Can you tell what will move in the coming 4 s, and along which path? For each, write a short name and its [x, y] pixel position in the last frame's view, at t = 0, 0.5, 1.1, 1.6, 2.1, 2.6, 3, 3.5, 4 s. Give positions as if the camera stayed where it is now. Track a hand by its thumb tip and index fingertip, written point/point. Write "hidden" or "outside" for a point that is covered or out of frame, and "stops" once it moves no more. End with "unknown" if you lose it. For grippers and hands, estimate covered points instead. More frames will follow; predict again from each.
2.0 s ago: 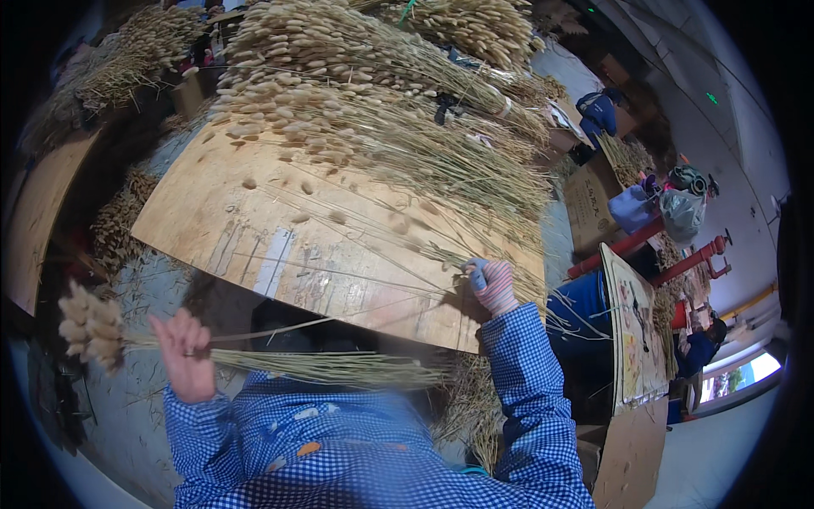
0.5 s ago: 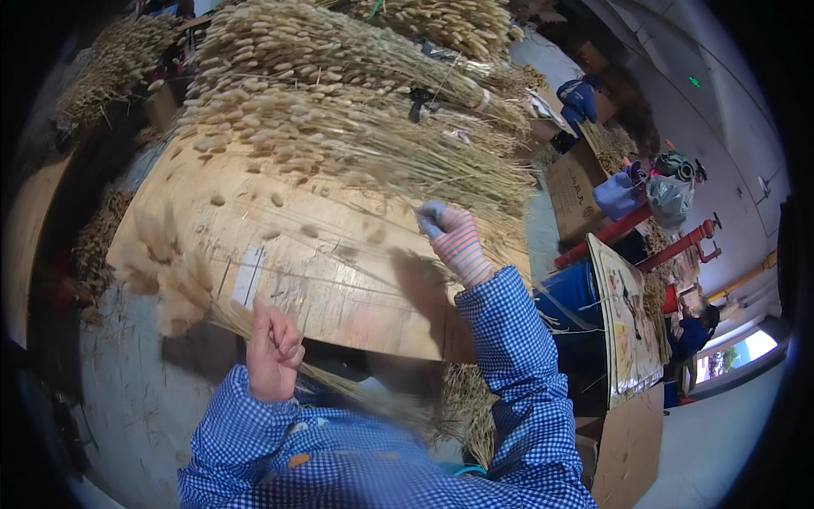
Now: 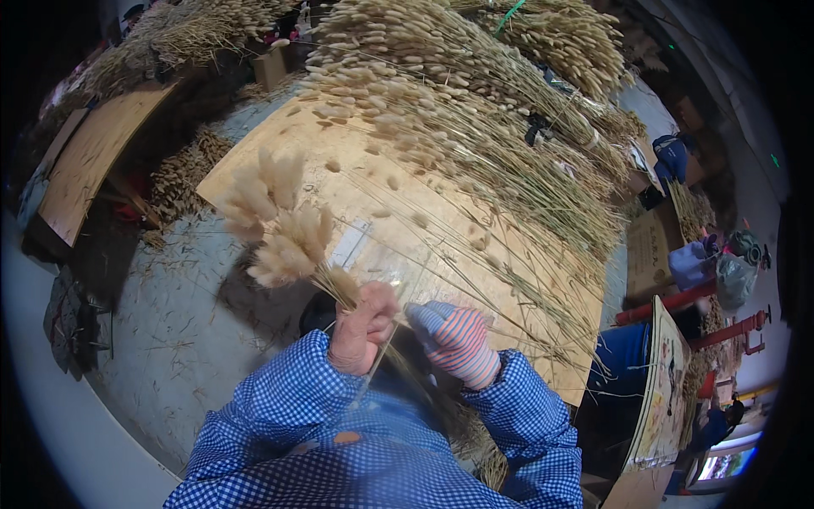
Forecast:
bouquet of dried bunny tail grass: [333, 280] [310, 298] [325, 306] [311, 304] [320, 298] [339, 296] [324, 299] [280, 292] [275, 286]
left hand: [378, 281]/[389, 305] [334, 279]/[345, 329] [347, 288]/[361, 337] [327, 284]/[344, 339] [340, 284]/[351, 338] [380, 297]/[395, 298] [354, 293]/[364, 326] [300, 272]/[317, 315] [295, 271]/[313, 311]
right hand: [417, 325]/[411, 310] [548, 303]/[547, 297] [462, 250]/[457, 232] [613, 279]/[603, 282] [497, 268]/[503, 265] [404, 300]/[403, 282] [400, 319]/[397, 314] [511, 335]/[508, 332] [423, 247]/[430, 238]

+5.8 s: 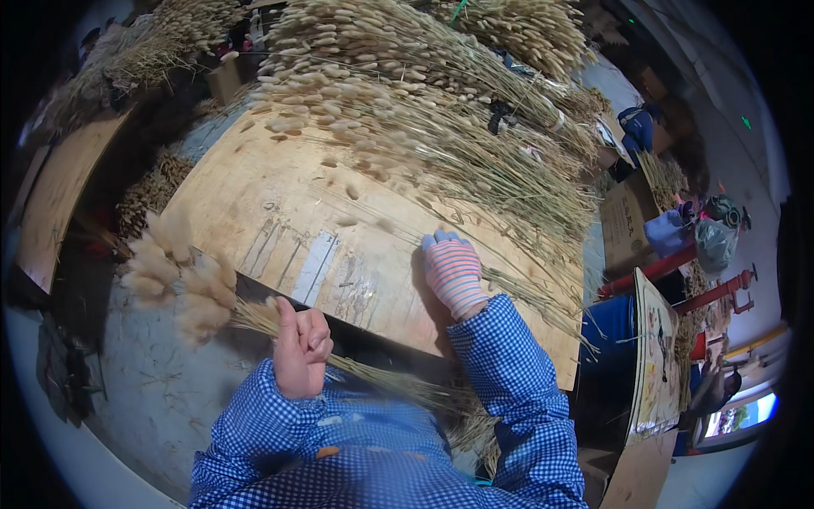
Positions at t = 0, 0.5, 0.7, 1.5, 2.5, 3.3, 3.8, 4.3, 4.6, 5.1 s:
bouquet of dried bunny tail grass: [257, 318] [261, 314] [262, 313] [267, 306] [178, 325] [204, 320] [230, 319] [233, 307] [231, 299] [241, 277]
left hand: [272, 298]/[299, 344] [281, 294]/[309, 336] [282, 295]/[310, 336] [300, 291]/[330, 299] [194, 302]/[214, 311] [224, 298]/[236, 327] [255, 296]/[274, 326] [261, 284]/[280, 306] [255, 277]/[281, 285] [280, 263]/[306, 253]
right hand: [426, 257]/[430, 248] [425, 254]/[422, 245] [423, 252]/[420, 245] [413, 267]/[408, 256] [516, 286]/[516, 273] [523, 262]/[530, 246] [412, 296]/[418, 280] [410, 275]/[413, 267] [419, 270]/[414, 262] [391, 303]/[386, 295]

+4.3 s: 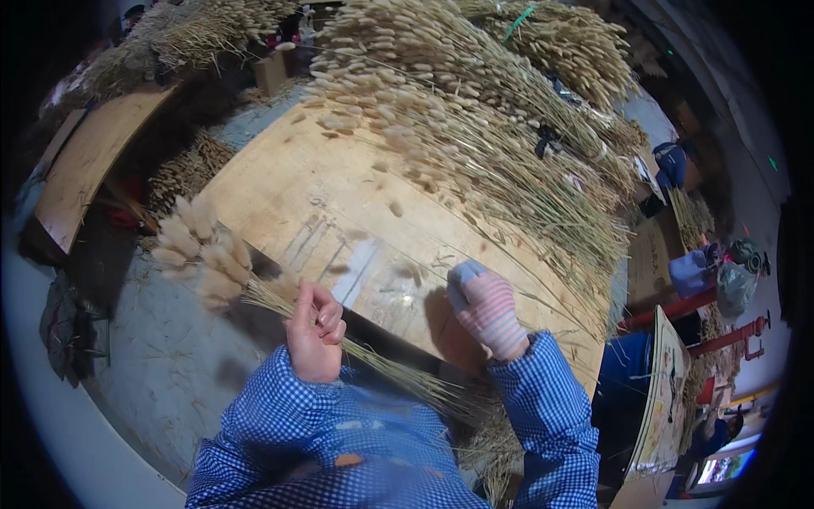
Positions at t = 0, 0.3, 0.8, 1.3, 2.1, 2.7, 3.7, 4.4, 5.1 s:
bouquet of dried bunny tail grass: [270, 298] [268, 289] [283, 268] [251, 274] [289, 278] [374, 307] [313, 303] [307, 298] [292, 295]
left hand: [302, 279]/[320, 304] [296, 270]/[321, 282] [327, 260]/[353, 253] [277, 256]/[313, 248] [336, 251]/[354, 308] [427, 317]/[469, 350] [338, 283]/[362, 325] [332, 279]/[342, 328] [307, 273]/[323, 321]
right hand: [451, 288]/[454, 281] [459, 285]/[455, 276] [430, 314]/[426, 306] [516, 343]/[513, 334] [469, 400]/[491, 349] [438, 390]/[425, 387] [467, 264]/[470, 254] [452, 348]/[450, 345] [562, 299]/[564, 295]

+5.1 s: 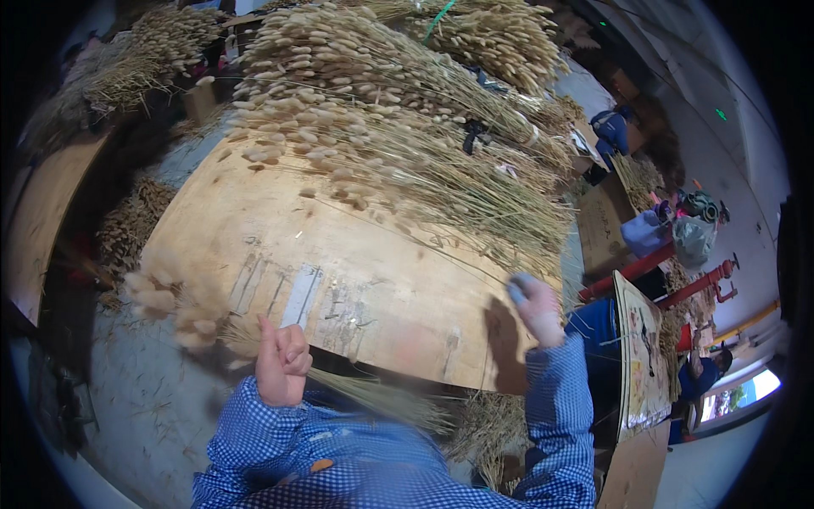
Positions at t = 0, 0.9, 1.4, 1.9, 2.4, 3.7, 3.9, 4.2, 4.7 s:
bouquet of dried bunny tail grass: [244, 338] [251, 344] [255, 341] [256, 346] [248, 349] [273, 360] [278, 356] [287, 350] [257, 356]
handful of loose dried grass stems: hidden hidden [449, 214] [454, 138] [437, 170] [438, 308] [438, 308] [438, 308] [444, 298]
left hand: [253, 315]/[277, 358] [263, 313]/[287, 356] [266, 312]/[292, 357] [266, 317]/[295, 357] [262, 323]/[285, 369] [286, 335]/[311, 375] [297, 332]/[327, 358] [323, 341]/[332, 335] [272, 334]/[298, 358]
right hand: [510, 290]/[512, 285] [546, 337]/[551, 333] [475, 239]/[480, 229] [547, 189]/[544, 187] [499, 196]/[494, 188] [407, 338]/[404, 316] [374, 329]/[374, 316] [321, 344]/[316, 322] [451, 315]/[452, 323]

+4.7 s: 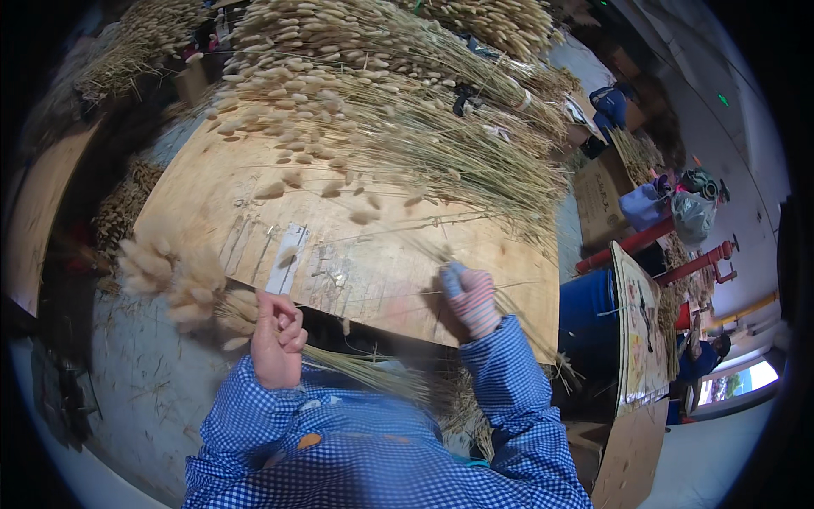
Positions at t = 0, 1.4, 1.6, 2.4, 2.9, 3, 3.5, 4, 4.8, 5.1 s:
bouquet of dried bunny tail grass: [242, 314] [229, 303] [224, 305] [187, 322] [219, 315] [227, 314] [237, 314] [248, 310] [261, 302] [258, 306]
handful of loose dried grass stems: [432, 255] [429, 238] [429, 238] [492, 258] [469, 236] [460, 236] [451, 210] [416, 223] [428, 260] [428, 260]
left hand: [257, 291]/[283, 315] [258, 280]/[278, 290] [240, 285]/[259, 319] [193, 292]/[219, 327] [229, 289]/[251, 329] [236, 289]/[258, 329] [250, 291]/[272, 331] [266, 286]/[292, 317] [292, 290]/[317, 278] [288, 290]/[299, 319]
right hand: [442, 274]/[443, 282] [359, 284]/[349, 274] [381, 277]/[376, 268] [574, 307]/[577, 306] [460, 239]/[463, 230] [452, 240]/[456, 233] [459, 219]/[455, 214] [415, 224]/[411, 217] [377, 266]/[372, 256] [362, 306]/[355, 292]

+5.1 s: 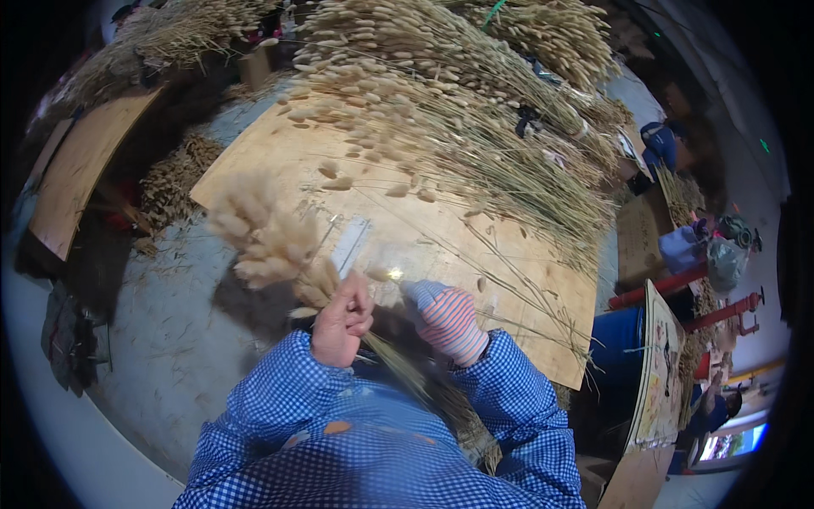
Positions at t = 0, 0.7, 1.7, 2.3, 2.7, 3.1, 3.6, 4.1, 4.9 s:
bouquet of dried bunny tail grass: [315, 286] [230, 307] [309, 299] [281, 311] [233, 305] [224, 296] [250, 293] [285, 292] [294, 295]
handful of loose dried grass stems: [477, 261] [477, 261] [477, 261] [477, 261] [477, 261] [477, 261] [477, 261] [504, 266] hidden
left hand: [348, 276]/[354, 305] [236, 278]/[261, 323] [347, 288]/[356, 301] [297, 282]/[314, 327] [243, 275]/[263, 320] [235, 270]/[253, 304] [262, 268]/[282, 307] [299, 270]/[317, 309] [316, 275]/[338, 315]
right hand: [413, 304]/[409, 289] [570, 325]/[570, 312] [439, 320]/[443, 312] [500, 335]/[500, 322] [576, 335]/[577, 326] [541, 275]/[547, 264] [547, 270]/[555, 267] [520, 274]/[519, 264] [431, 295]/[430, 299]

